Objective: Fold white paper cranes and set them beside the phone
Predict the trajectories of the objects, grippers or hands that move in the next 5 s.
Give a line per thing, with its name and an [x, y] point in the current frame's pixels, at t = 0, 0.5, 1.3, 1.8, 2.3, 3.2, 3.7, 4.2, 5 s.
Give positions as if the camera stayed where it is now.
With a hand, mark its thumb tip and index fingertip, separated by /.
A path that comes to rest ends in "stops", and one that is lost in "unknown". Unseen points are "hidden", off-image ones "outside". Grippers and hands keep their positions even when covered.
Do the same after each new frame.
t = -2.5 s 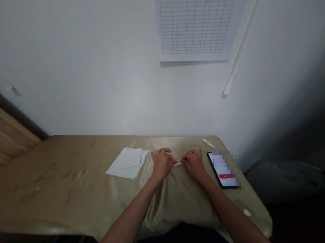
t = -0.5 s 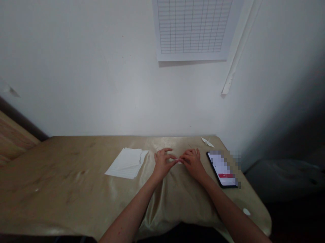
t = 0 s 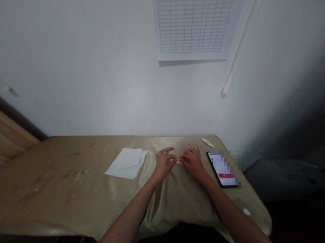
right hand: [180, 159]/[179, 161] [180, 158]/[179, 160] [179, 159]/[178, 161] [180, 159]/[179, 161] [182, 160]/[181, 163] [186, 159]/[184, 161] [187, 157]/[186, 159] [187, 156]/[183, 152] [183, 156]/[183, 157]

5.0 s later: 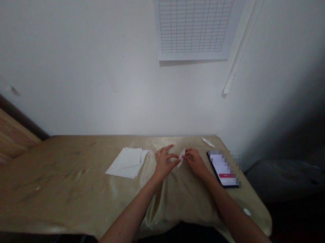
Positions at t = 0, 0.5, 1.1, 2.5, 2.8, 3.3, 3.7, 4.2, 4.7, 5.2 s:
partly folded white paper crane: [181, 157] [180, 158] [179, 157] [180, 159] [179, 156] [179, 157] [180, 158] [181, 161] [180, 162] [178, 163]

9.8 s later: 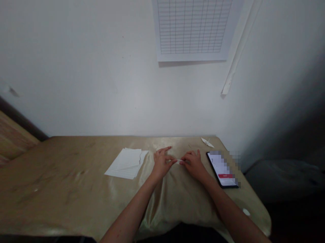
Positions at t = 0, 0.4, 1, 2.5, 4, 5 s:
left hand: [176, 161]/[175, 161] [174, 160]/[174, 160] [174, 159]/[173, 156] [176, 160]/[176, 160] [178, 166]/[177, 161] [179, 171]/[178, 162]
right hand: [181, 161]/[180, 163] [180, 162]/[179, 163] [184, 160]/[182, 156] [178, 161]/[179, 162] [181, 162]/[178, 160] [180, 167]/[178, 165]

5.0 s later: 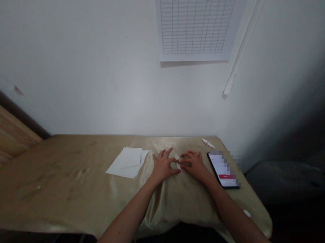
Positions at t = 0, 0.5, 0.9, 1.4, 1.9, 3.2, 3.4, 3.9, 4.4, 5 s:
left hand: [179, 171]/[179, 162] [178, 168]/[178, 159] [179, 168]/[177, 154] [178, 168]/[176, 152] [176, 168]/[178, 162] [177, 164]/[178, 163] [177, 162]/[178, 163] stops

